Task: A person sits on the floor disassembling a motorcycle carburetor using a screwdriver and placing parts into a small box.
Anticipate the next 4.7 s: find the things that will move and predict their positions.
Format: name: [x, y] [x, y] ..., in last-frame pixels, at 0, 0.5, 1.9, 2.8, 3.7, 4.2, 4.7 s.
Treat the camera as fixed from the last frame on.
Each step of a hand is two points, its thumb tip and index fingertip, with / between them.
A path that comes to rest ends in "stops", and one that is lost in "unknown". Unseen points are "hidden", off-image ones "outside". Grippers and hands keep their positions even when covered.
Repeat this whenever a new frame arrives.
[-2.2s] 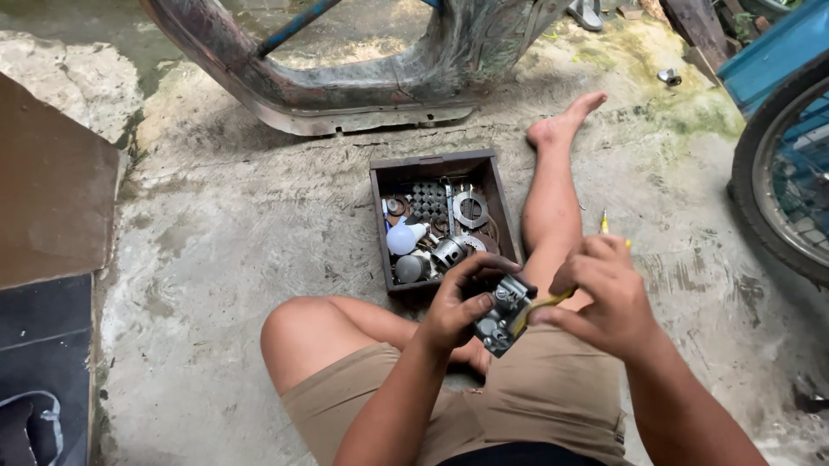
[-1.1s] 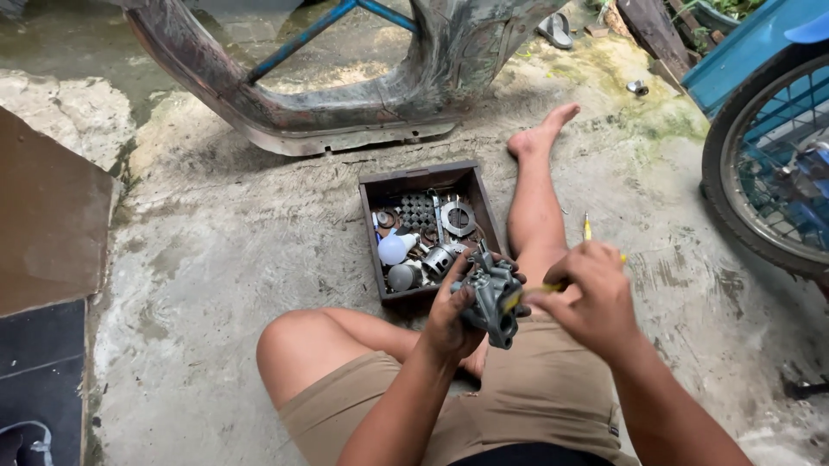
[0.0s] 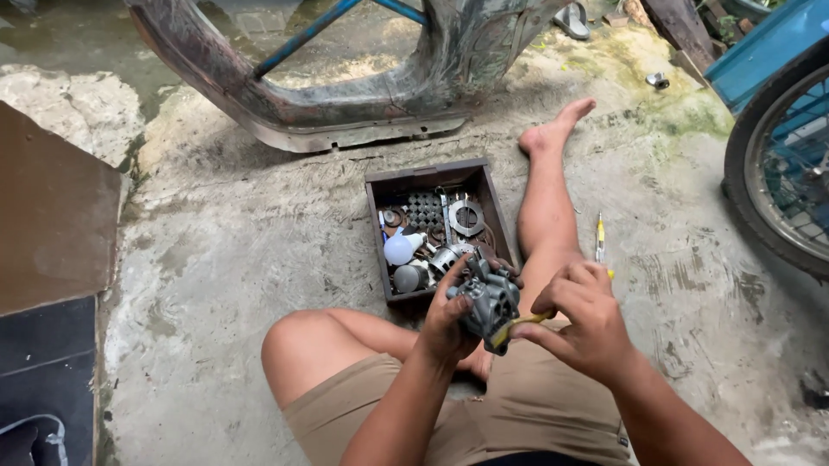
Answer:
gray metal carburetor: [487, 304] [480, 306] [452, 303] [452, 297] [428, 295] [407, 334] [398, 333]
yellow-handled small brush: [534, 318] [534, 324] [498, 310] [498, 307] [473, 311] [446, 336] [450, 326]
left hand: [465, 303]/[491, 268] [442, 297]/[491, 269] [424, 305]/[448, 261] [426, 300]/[434, 254] [403, 283]/[416, 270] [390, 314]/[397, 308] [382, 315]/[395, 319]
right hand: [518, 316]/[542, 307] [517, 324]/[542, 312] [505, 325]/[504, 324] [507, 322]/[507, 321] [480, 321]/[477, 314] [454, 335]/[450, 326] [457, 333]/[455, 330]

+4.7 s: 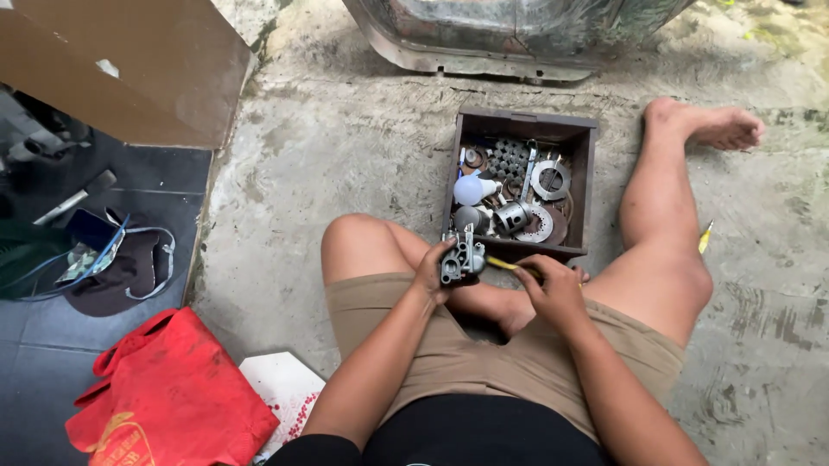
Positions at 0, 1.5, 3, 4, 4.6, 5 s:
gray metal carburetor: [462, 258] [479, 271] stops
left hand: [454, 236]/[464, 245] [473, 247]/[478, 256] [474, 255]/[486, 261] [475, 252]/[487, 259] [477, 253]/[484, 264] [476, 245]/[482, 256]
right hand: [518, 274]/[517, 272] [499, 275]/[507, 271] [504, 277]/[514, 276] stops

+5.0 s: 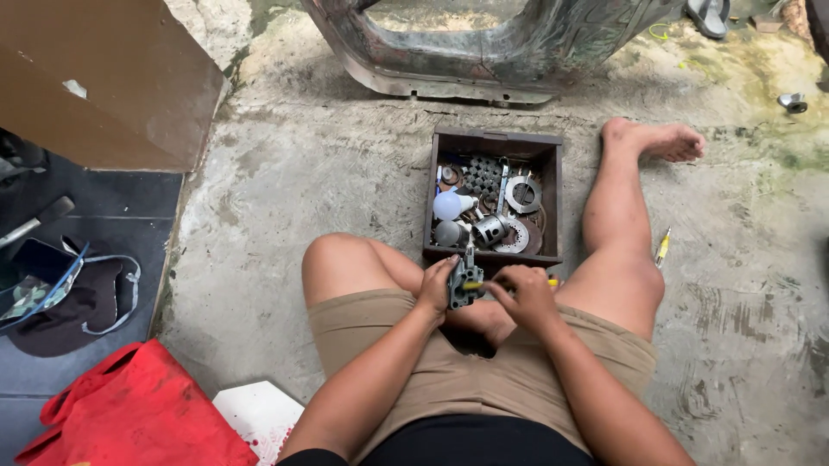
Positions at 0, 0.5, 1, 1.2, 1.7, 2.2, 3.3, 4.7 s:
left hand: [455, 254]/[461, 265] [456, 256]/[462, 268] [450, 256]/[457, 269] [447, 256]/[454, 270] [451, 253]/[457, 267] [452, 254]/[458, 268] [462, 257]/[468, 265] [475, 262]/[479, 267]

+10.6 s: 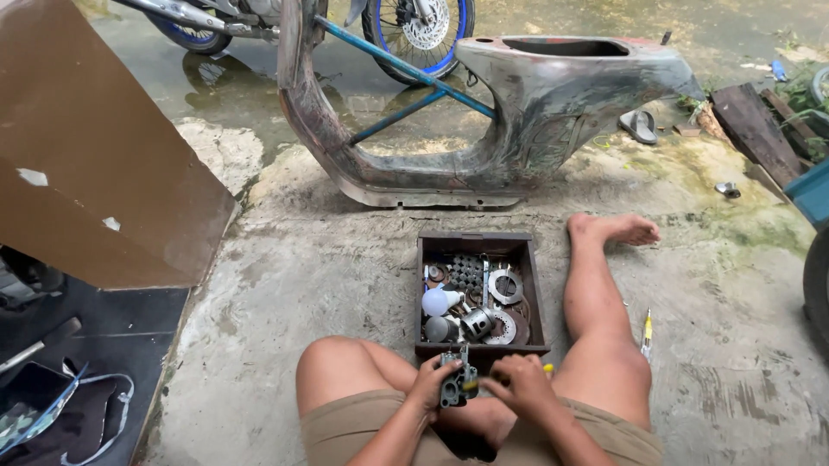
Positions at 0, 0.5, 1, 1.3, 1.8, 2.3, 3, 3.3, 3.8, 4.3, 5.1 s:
yellow-handled small brush: [497, 378] [505, 371] [496, 378] [497, 379] [497, 362] [496, 374] [490, 371] [493, 368] [488, 383] [478, 398] [481, 383]
left hand: [456, 361]/[459, 362] [459, 362]/[462, 361] [452, 358]/[458, 358] [453, 362]/[457, 361] [454, 362]/[458, 363] [449, 358]/[455, 361] [445, 359]/[448, 358] [448, 358]/[451, 358] [440, 352]/[453, 365] [434, 352]/[447, 366] [451, 363]/[459, 362]
right hand: [483, 382]/[494, 378] [489, 374]/[500, 374] [484, 379]/[494, 375] [483, 381]/[494, 378] [484, 364]/[495, 364] [482, 375]/[495, 376] [478, 378]/[490, 376] [479, 376]/[491, 373] [473, 384]/[487, 384] [463, 401]/[476, 396] [469, 382]/[483, 379]

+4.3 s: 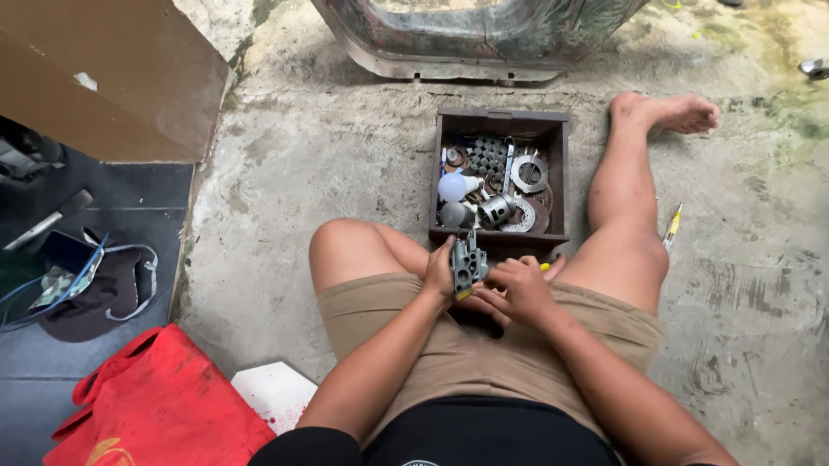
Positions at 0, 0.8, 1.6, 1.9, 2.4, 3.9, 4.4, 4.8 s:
yellow-handled small brush: [495, 283] [500, 270] [513, 256] [515, 257] [522, 252] [528, 239] [528, 242] [522, 249]
left hand: [452, 236]/[464, 250] [470, 248]/[477, 247] [472, 248]/[475, 256] [468, 242]/[477, 256] [462, 241]/[480, 252] stops
right hand: [479, 286]/[493, 281] [488, 268]/[503, 266] [493, 264]/[508, 260] [495, 265]/[508, 264] [503, 257]/[515, 257] [512, 242]/[525, 246] [511, 244]/[524, 248] [504, 254]/[515, 254]

